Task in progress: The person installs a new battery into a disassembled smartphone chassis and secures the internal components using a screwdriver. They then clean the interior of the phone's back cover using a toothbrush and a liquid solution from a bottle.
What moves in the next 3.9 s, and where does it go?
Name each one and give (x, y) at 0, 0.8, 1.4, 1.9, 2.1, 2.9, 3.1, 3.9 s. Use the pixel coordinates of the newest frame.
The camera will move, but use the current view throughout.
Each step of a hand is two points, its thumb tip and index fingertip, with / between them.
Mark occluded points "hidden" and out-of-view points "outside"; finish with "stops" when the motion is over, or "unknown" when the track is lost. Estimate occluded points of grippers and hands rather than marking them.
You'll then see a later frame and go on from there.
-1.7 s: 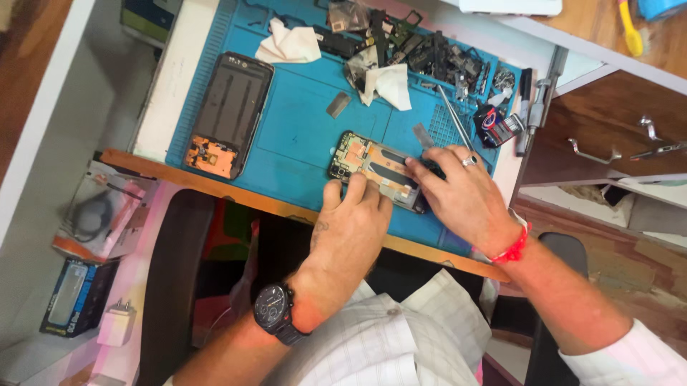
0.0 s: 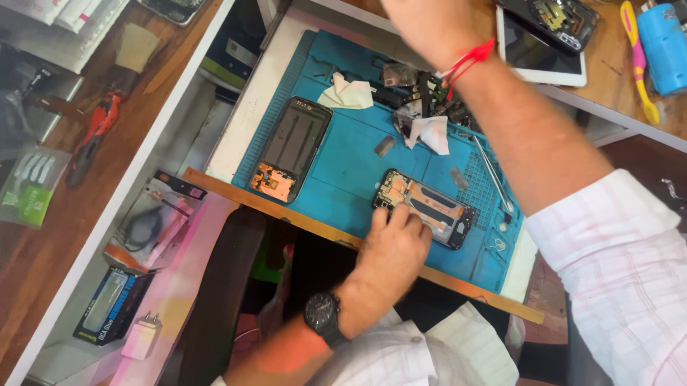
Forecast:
white phone battery: hidden (476, 201) (479, 218) (497, 273) (503, 284) (512, 288) (508, 288) (495, 206)
open smartphone chassis: (425, 208) (438, 225) (449, 232) stops
left hand: (420, 245)/(419, 234) (423, 234)/(426, 215) (478, 233)/(460, 226) (474, 269)/(493, 260) (474, 273)/(497, 267) (478, 267)/(513, 253) (467, 263)/(493, 253) (385, 190)/(393, 175)

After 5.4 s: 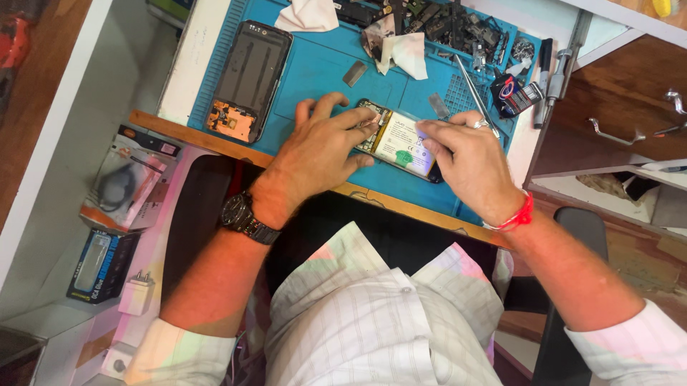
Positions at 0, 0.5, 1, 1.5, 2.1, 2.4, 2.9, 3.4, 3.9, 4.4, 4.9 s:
left hand: (369, 164)/(374, 126) (382, 140)/(376, 124) (381, 139)/(382, 113) (377, 140)/(392, 104) (388, 151)/(393, 122) (388, 163)/(400, 121) (387, 151)/(397, 118) (406, 187)/(388, 164) (398, 176)/(371, 144) (400, 158)/(379, 123) (402, 149)/(380, 130)
right hand: (427, 144)/(420, 126) (432, 149)/(416, 129) (433, 154)/(415, 132) (423, 150)/(414, 136) (409, 170)/(419, 135) (412, 167)/(420, 134) stops

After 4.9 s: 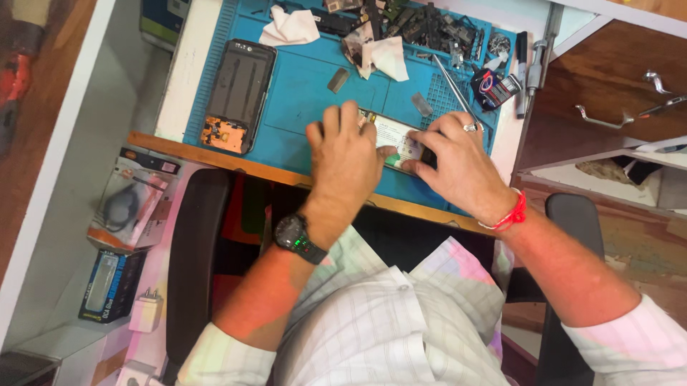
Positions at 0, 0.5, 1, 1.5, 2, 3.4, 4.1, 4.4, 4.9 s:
white phone battery: (394, 142) (393, 144) (394, 143) (392, 141) (393, 146) (381, 161) stops
open smartphone chassis: (389, 140) (385, 145) (384, 141) (386, 145) (400, 159) (419, 151) (448, 152) stops
small black glue bottle: (495, 88) (495, 88) (495, 88) (495, 88) (495, 88) (495, 88) (527, 98) (531, 97) (535, 100)
stained crumpled tissue: (377, 56) (377, 56) (377, 56) (377, 56) (377, 56) (377, 56) (394, 59) (368, 48) (292, 25)
left hand: (391, 150)/(368, 134) (384, 156)/(366, 130) (386, 159)/(365, 129) (390, 164)/(368, 138) (378, 160)/(363, 134) (402, 144)/(405, 126) (362, 60)/(373, 48) (347, 38)/(345, 26) outside
right hand: (406, 169)/(411, 139) (406, 170)/(411, 138) (406, 171)/(411, 138) (408, 170)/(412, 138) (399, 181)/(407, 127) (483, 97)/(501, 75) (504, 102)/(531, 78) (508, 103)/(534, 78) (510, 105)/(536, 79)

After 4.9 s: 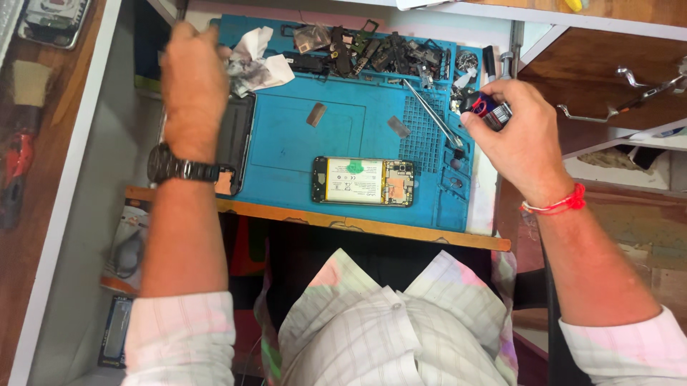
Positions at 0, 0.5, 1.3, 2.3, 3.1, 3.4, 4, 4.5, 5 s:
open smartphone chassis: (363, 181) (363, 181) (363, 181) (363, 181) (363, 181) (363, 181) (363, 181) (363, 181) (333, 162)
small black glue bottle: (491, 110) (488, 124) (451, 167) (442, 174) (430, 184) (430, 171) (490, 63) stops
black pointed bottle cap: hidden hidden (384, 151) (403, 165) (401, 172) (423, 126) (471, 32) stops
black phone back cover: hidden hidden hidden hidden hidden hidden hidden outside (330, 108)
motherboard cover plate: hidden hidden hidden hidden hidden hidden hidden outside (353, 114)
left hand: (216, 54)/(219, 37) (315, 107)/(305, 105) (386, 152)/(393, 144) (388, 157)/(393, 156) (403, 164)/(386, 181) (388, 158)/(364, 138) (320, 137)/(304, 124) (322, 140)/(313, 138) (347, 172)/(338, 163)
right hand: (468, 117)/(488, 91) (465, 130)/(483, 105) (430, 179)/(433, 151) (420, 187)/(422, 155) (416, 191)/(416, 161) (420, 174)/(430, 152) outside outside (377, 143)/(355, 83)

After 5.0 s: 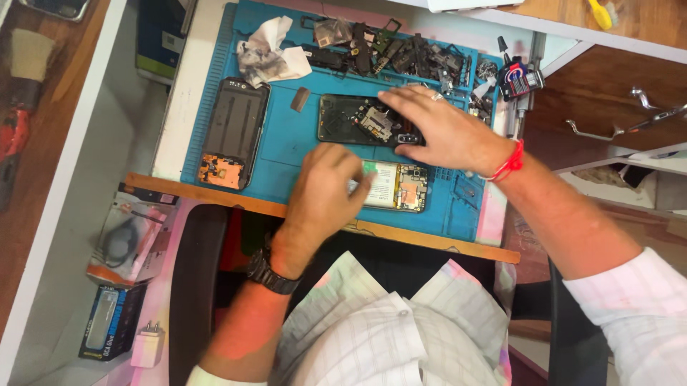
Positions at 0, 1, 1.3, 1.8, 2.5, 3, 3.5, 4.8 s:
open smartphone chassis: (383, 184) (387, 169) (387, 169) (388, 166) (395, 165) (389, 162) stops
motherboard cover plate: (377, 122) (367, 115) (371, 112) (413, 82) (430, 145) (418, 160) stops
left hand: (367, 181)/(358, 172) (385, 194)/(385, 160) (384, 196)/(386, 157) (391, 199)/(386, 163) (393, 194)/(393, 166) (405, 192)/(403, 154) (394, 176)/(401, 158) (401, 180)/(409, 172)
right hand: (398, 153)/(382, 90) (384, 125)/(394, 110) (380, 118)/(398, 112) (427, 82)/(439, 72) (446, 156)/(447, 153) (427, 187)/(421, 170) (431, 187)/(426, 176) (431, 189)/(426, 178)

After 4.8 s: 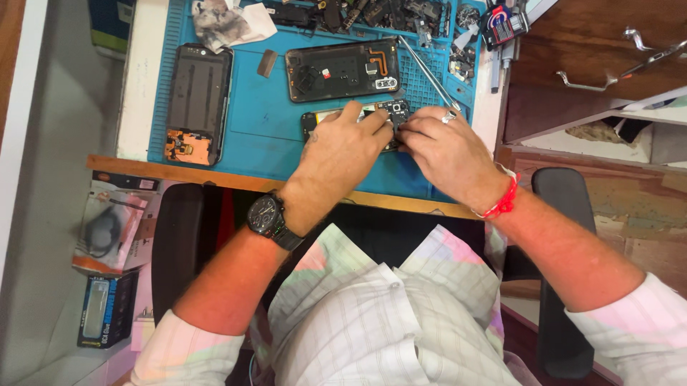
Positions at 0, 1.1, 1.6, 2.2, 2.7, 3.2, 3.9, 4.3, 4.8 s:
silver precision screwdriver: (508, 51) (508, 51) (508, 51) (504, 41) (502, 35) (537, 54) (389, 28) (419, 38) (454, 60)
left hand: (374, 141)/(383, 132) (388, 158)/(391, 121) (399, 164)/(395, 127) (398, 160)/(392, 129) (398, 162)/(394, 130) (398, 167)/(398, 130) stops
right hand: (407, 149)/(401, 138) (432, 151)/(408, 138) (439, 150)/(412, 132) (500, 32)/(515, 30) (481, 56)/(509, 25) (533, 47)/(528, 47) (377, 51)/outside (408, 56)/(452, 5) (435, 78)/(487, 32)

